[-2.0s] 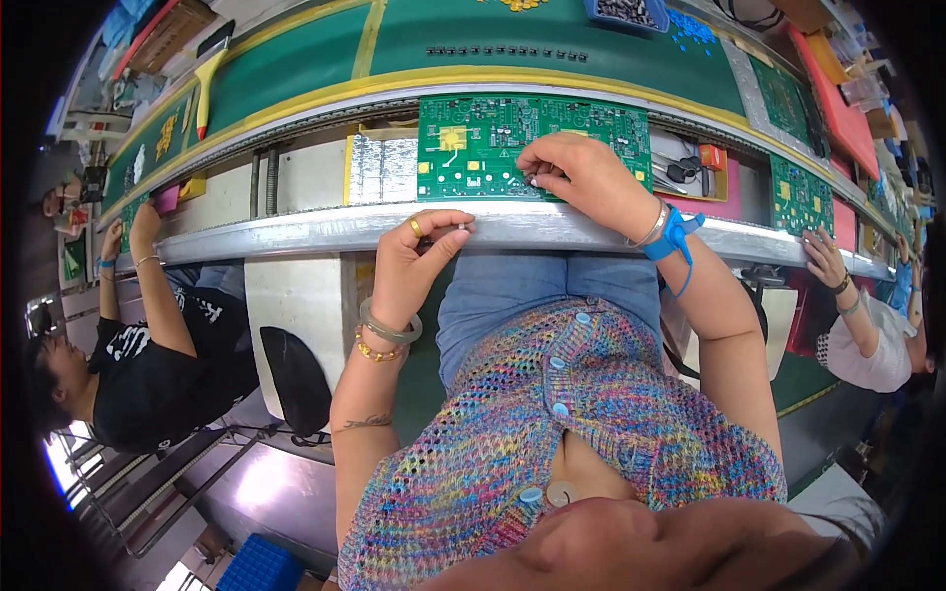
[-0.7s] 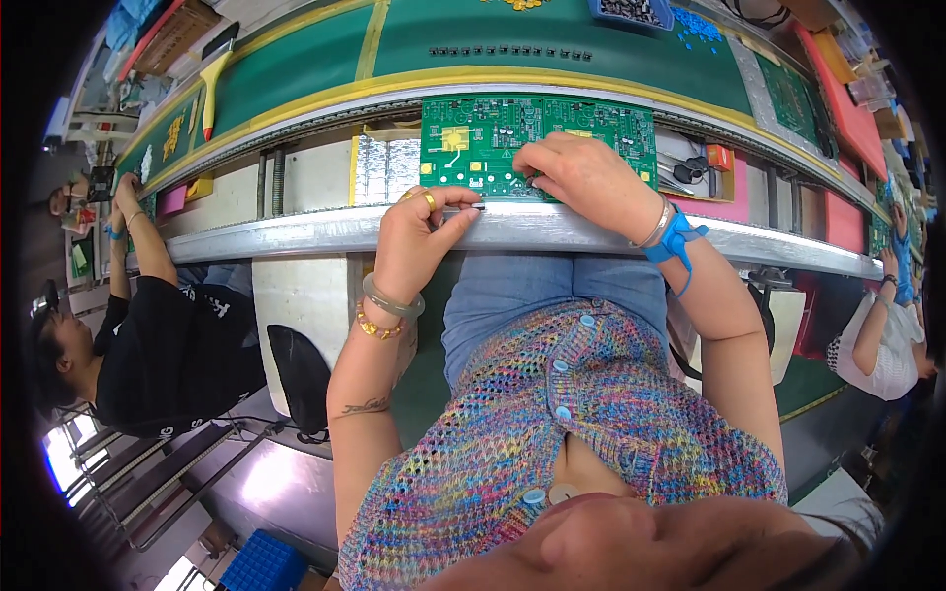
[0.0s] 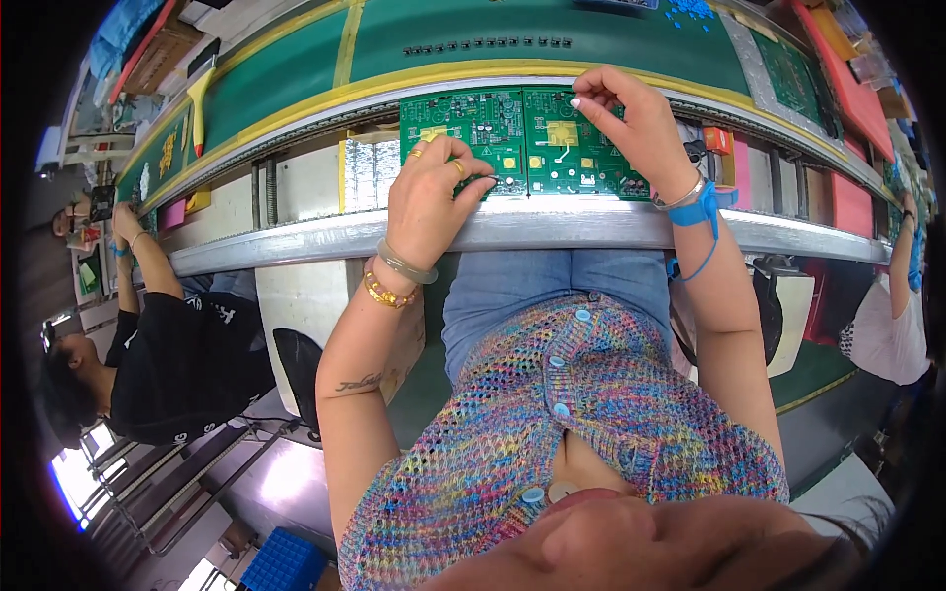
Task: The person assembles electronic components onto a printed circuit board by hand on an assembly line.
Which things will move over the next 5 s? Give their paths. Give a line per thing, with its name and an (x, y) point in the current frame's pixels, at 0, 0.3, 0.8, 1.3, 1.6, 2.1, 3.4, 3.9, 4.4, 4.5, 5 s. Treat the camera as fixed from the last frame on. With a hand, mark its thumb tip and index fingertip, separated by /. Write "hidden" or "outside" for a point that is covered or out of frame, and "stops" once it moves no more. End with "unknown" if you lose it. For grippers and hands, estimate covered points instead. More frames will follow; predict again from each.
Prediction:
small black chip: (568, 43) (568, 43) (568, 43) (568, 43) (568, 43) (568, 43) (567, 47) (574, 43) (612, 109) (610, 111) (609, 117)
left hand: (487, 184)/(485, 174) (490, 185)/(489, 176) (493, 191)/(497, 176) (534, 70)/(566, 63) outside (544, 50)/(547, 41) (463, 123)/(462, 114) (464, 125)/(467, 116) (456, 140)/(477, 114) stops
right hand: (580, 105)/(582, 91) (581, 105)/(583, 90) (580, 105)/(580, 89) (633, 92)/(630, 87) (652, 86)/(649, 80) (628, 84)/(628, 78) (576, 52)/(577, 46) (583, 46)/(585, 38) (619, 120)/(623, 111) (620, 122)/(621, 113) (618, 129)/(620, 120)

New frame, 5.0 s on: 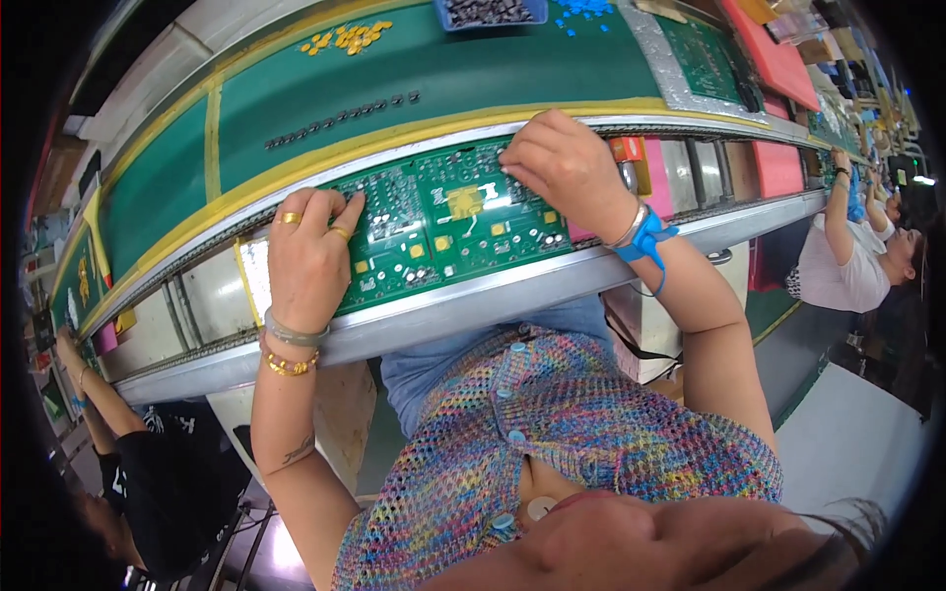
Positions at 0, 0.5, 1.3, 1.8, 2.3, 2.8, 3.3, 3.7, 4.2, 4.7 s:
left hand: (342, 231)/(360, 196) (379, 202)/(385, 186) (484, 166)/(481, 159) (488, 180)/(487, 168) (342, 57)/(327, 54) (338, 63)/(338, 55) (364, 85)/(359, 70) (384, 103)/(372, 98) (377, 135)/(373, 129) (399, 147)/(399, 136)
right hand: (515, 169)/(515, 160) (578, 47)/(580, 34) (570, 36)/(570, 37) (564, 35)/(566, 27) (534, 96)/(543, 92) (499, 143)/(509, 142) (504, 144)/(516, 147) (491, 149)/(509, 154) (505, 143)/(509, 135) (500, 134)/(501, 130)

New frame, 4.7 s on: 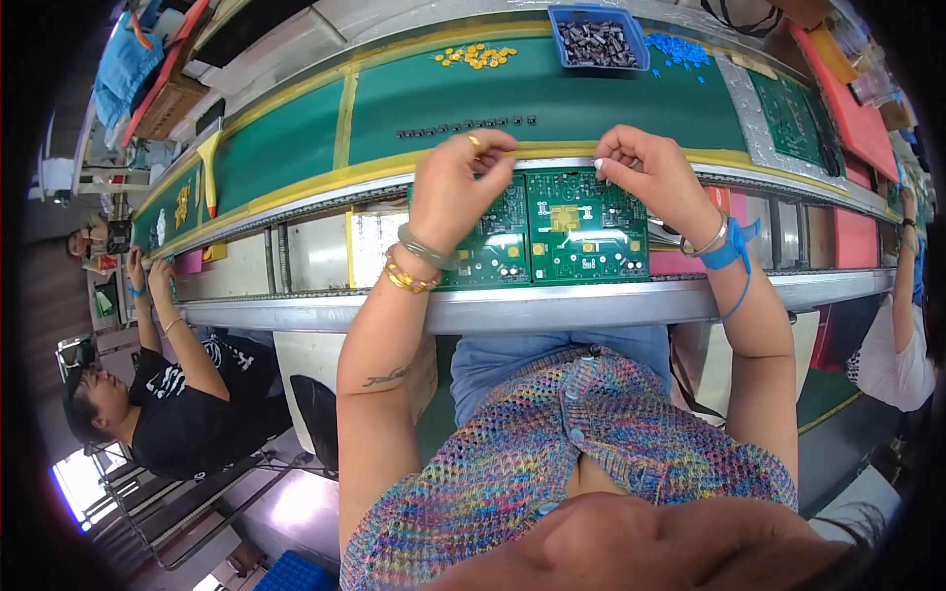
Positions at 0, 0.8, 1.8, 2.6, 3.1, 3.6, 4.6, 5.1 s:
left hand: (513, 161)/(515, 152) (580, 189)/(578, 180) (534, 154)/(540, 135) (541, 158)/(539, 144) (549, 164)/(543, 156) (532, 225)/(522, 219) (519, 273)/(512, 278) (480, 93)/(465, 83)
right hand: (601, 166)/(602, 163) (598, 174)/(598, 181) (603, 157)/(606, 159) (601, 179)/(609, 182) (595, 180)/(604, 182) (644, 67)/(654, 60) (647, 61)/(645, 63) (646, 58)/(650, 56)

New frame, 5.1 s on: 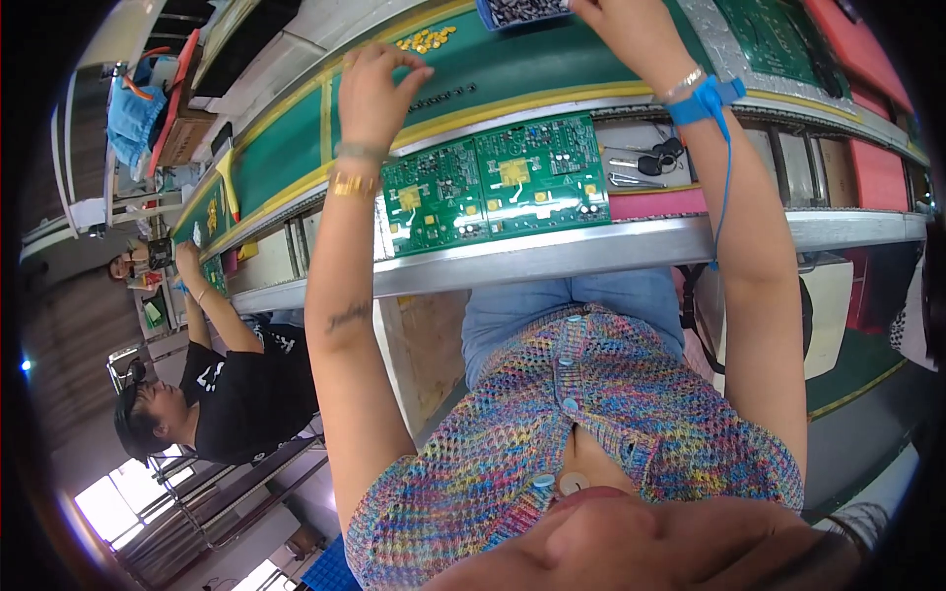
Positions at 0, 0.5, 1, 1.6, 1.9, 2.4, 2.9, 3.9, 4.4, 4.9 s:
green printed circuit board: (483, 186) (483, 186) (483, 186) (483, 186) (483, 186) (483, 186) (483, 186) (452, 209) (242, 369) (304, 224)
green printed circuit board: hidden hidden hidden hidden hidden hidden hidden hidden (676, 143) (824, 151)
small yellow disc component: hidden (440, 43) (370, 171) (385, 247) (397, 249) (410, 238) (404, 244) hidden hidden hidden
left hand: (433, 75)/(420, 70) (442, 47)/(429, 45) (365, 181)/(364, 169) (384, 256)/(379, 251) (397, 256)/(391, 254) (410, 244)/(403, 249) (405, 250)/(399, 257) (522, 513)/(567, 534) (512, 569)/outside (299, 216)/(292, 200)
right hand: (578, 5)/(585, 1) (531, 42)/(535, 34) (443, 146)/(458, 140) (456, 132)/(475, 128) (459, 137)/(475, 135) (485, 114)/(503, 109) (486, 117)/(498, 116) (407, 243)/(406, 234) (594, 181)/(583, 164) (772, 167)/(772, 145)

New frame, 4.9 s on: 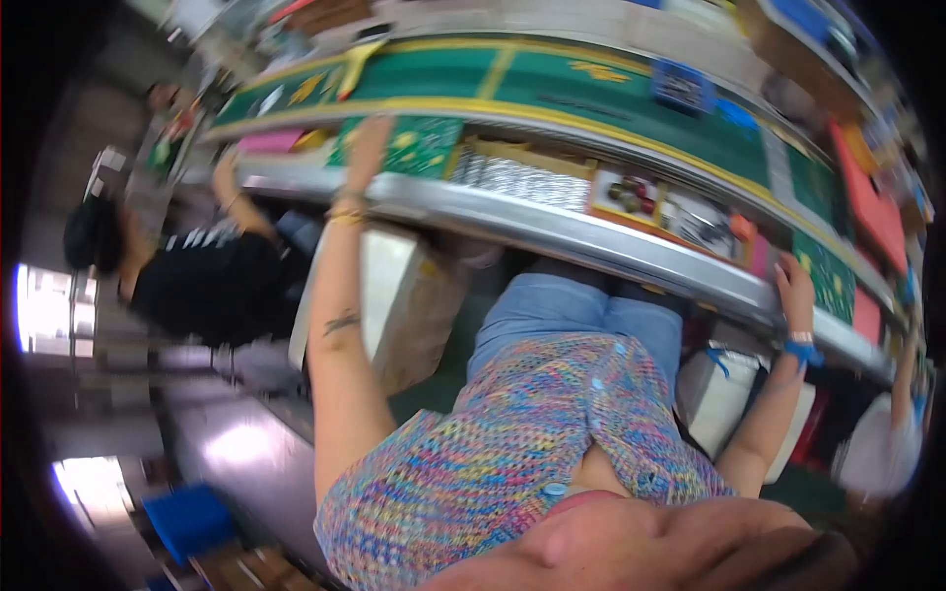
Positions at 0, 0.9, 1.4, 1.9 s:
green printed circuit board: (823, 276) (565, 179) stops
left hand: (409, 132)/(410, 116) (566, 165)/(564, 148) (613, 128)/(617, 122) (610, 172)/(614, 166)
right hand: (783, 278)/(787, 263) (746, 141)/(749, 143) (739, 140)/(739, 138) (728, 121)/(728, 120)

